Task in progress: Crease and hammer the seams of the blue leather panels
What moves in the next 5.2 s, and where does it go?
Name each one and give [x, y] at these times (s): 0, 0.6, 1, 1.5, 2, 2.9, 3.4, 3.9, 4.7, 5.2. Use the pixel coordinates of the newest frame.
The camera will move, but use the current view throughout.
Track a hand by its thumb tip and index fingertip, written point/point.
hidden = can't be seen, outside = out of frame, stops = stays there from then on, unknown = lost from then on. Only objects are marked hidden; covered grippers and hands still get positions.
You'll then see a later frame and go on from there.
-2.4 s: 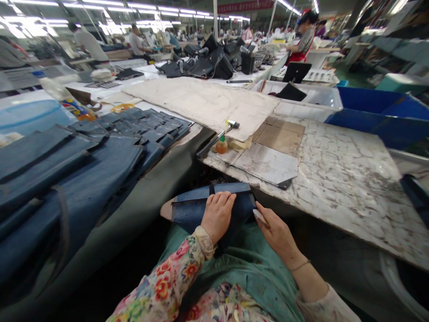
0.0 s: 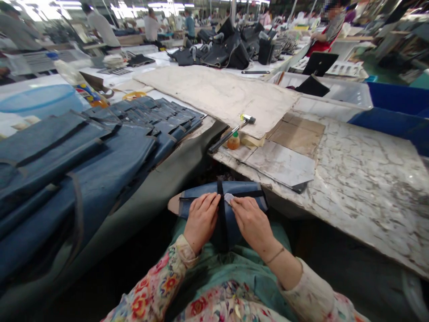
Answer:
small grey creasing tool: [229, 199] [231, 201] [228, 200] [230, 199] [224, 197] [219, 199] [196, 200] [181, 202] [232, 208] [230, 209]
blue leather panel with black seams: [221, 206] [224, 209] [223, 209] [225, 207] [222, 203] [221, 208] [219, 206] [221, 207] [232, 204] [232, 204]
left hand: [216, 210]/[221, 197] [217, 219]/[218, 204] [220, 208]/[222, 202] [219, 212]/[225, 202] [219, 210]/[224, 203] [208, 212]/[213, 202] [190, 213]/[194, 202] [180, 215]/[179, 202] [220, 158]/[222, 149] [224, 143]/[220, 152]
right hand: [236, 209]/[227, 201] [237, 207]/[231, 202] [234, 203]/[228, 201] [236, 207]/[230, 203] [231, 204]/[225, 200] [226, 206]/[218, 202] [202, 206]/[197, 205] [186, 208]/[182, 208] [241, 217]/[232, 210] [239, 220]/[231, 212]

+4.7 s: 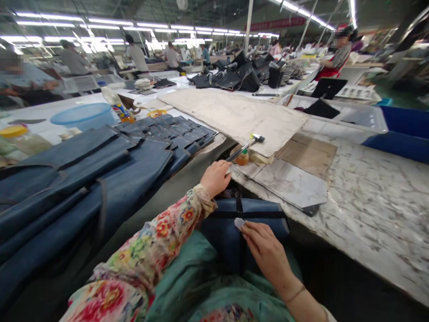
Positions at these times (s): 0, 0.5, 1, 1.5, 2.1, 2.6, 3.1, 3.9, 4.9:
small mallet with metal shaft and black grip: [245, 148] [245, 146] [214, 212] [212, 231] [221, 222] [244, 217] [256, 219] [213, 230] [252, 144]
small grey creasing tool: [240, 224] [238, 225] [239, 233] [237, 233] [238, 233] [237, 234] [239, 235] [237, 232] [273, 213]
left hand: [230, 174]/[232, 165] [234, 160]/[230, 168] [191, 247]/[192, 252] [189, 259]/[189, 264] [201, 248]/[201, 252] [222, 238]/[216, 247] [232, 240]/[225, 246] [190, 258]/[189, 267] [236, 165]/[239, 158]
right hand: [248, 235]/[239, 227] [246, 238]/[238, 229] [247, 247]/[239, 233] [247, 247]/[239, 234] [248, 248]/[239, 234] [247, 248]/[239, 234] [247, 247]/[240, 235] [247, 248]/[240, 234] [276, 225]/[274, 215]

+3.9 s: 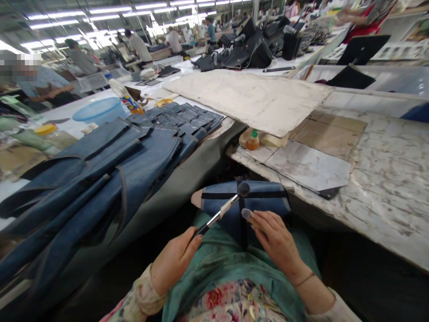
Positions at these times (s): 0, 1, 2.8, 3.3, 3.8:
small mallet with metal shaft and black grip: [222, 211] [265, 118] [253, 131] stops
small grey creasing tool: [247, 214] [284, 196] hidden hidden [229, 166]
blue leather panel with black seams: [97, 150] [97, 150] [97, 150] [94, 155] [86, 158]
left hand: [202, 235]/[201, 242] [245, 149]/[248, 142] [128, 195]/[133, 182] [117, 149]/[115, 152] outside
right hand: [256, 228]/[249, 215] [287, 207]/[285, 198] unknown

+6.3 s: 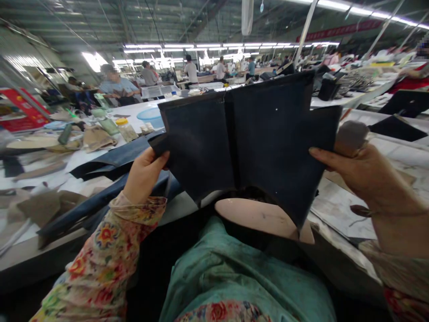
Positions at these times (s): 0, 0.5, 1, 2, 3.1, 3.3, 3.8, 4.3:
small grey creasing tool: [351, 136] [319, 176] [336, 218] [321, 237] [338, 251] [370, 243] [323, 230] [309, 224]
blue leather panel with black seams: [245, 143] [258, 190] [269, 227] [274, 230] [273, 220] [273, 219] [274, 216] [267, 214]
left hand: [173, 155]/[174, 148] [210, 204]/[207, 197] unknown
right hand: [309, 153]/[307, 145] [301, 184]/[311, 190] [330, 220]/[327, 222] [314, 236]/[310, 230] [334, 254]/[331, 235] [364, 254]/[364, 234] [333, 247]/[324, 232] [314, 238]/[305, 226]

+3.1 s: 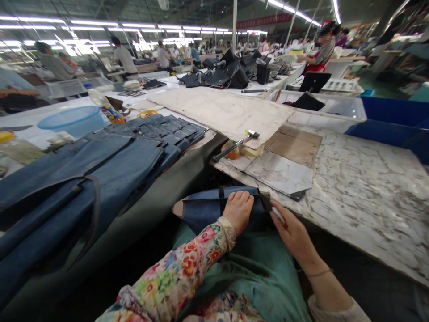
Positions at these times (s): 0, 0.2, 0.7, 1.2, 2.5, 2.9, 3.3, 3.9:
small grey creasing tool: [278, 214] [296, 199] [266, 200] [257, 199] [225, 203] [223, 202] stops
left hand: [250, 205]/[253, 199] [254, 206]/[259, 198] [256, 207]/[258, 199] [246, 210]/[251, 201] [214, 217]/[216, 205] [215, 209]/[219, 204] [215, 213]/[221, 205] [218, 208]/[220, 206]
right hand: [275, 217]/[272, 201] [292, 209]/[292, 192] [274, 211]/[268, 200] [261, 209]/[254, 201] [231, 210]/[226, 205] [229, 206]/[225, 205] [229, 209]/[223, 205] [229, 206]/[223, 201]

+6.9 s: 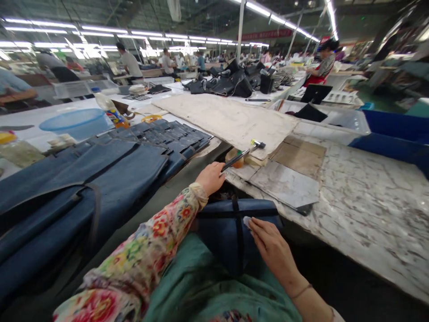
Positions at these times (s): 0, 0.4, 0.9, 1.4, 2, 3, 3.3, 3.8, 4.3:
small mallet with metal shaft and black grip: [243, 155] [247, 151] [208, 213] [200, 215] [202, 230] [232, 216] [249, 214] [204, 226] [182, 228]
small grey creasing tool: [247, 222] [243, 222] [238, 227] [238, 227] [237, 231] [239, 231] [238, 232] [237, 231] [235, 229]
blue leather panel with black seams: [238, 224] [236, 225] [230, 224] [228, 223] [227, 224] [227, 223] stops
left hand: [223, 174]/[225, 166] [238, 165]/[235, 166] [188, 240]/[185, 250] [183, 251]/[186, 254] [182, 262]/[184, 264] [211, 239]/[207, 248] [224, 236]/[217, 243] [187, 251]/[184, 263] [169, 262]/[171, 269]
right hand: [255, 234]/[248, 221] [250, 232]/[242, 221] [246, 239]/[238, 227] [246, 241]/[238, 228] [248, 244]/[237, 231] [249, 244]/[238, 231] [248, 245]/[238, 231] [246, 245]/[237, 231] [242, 244]/[238, 224]

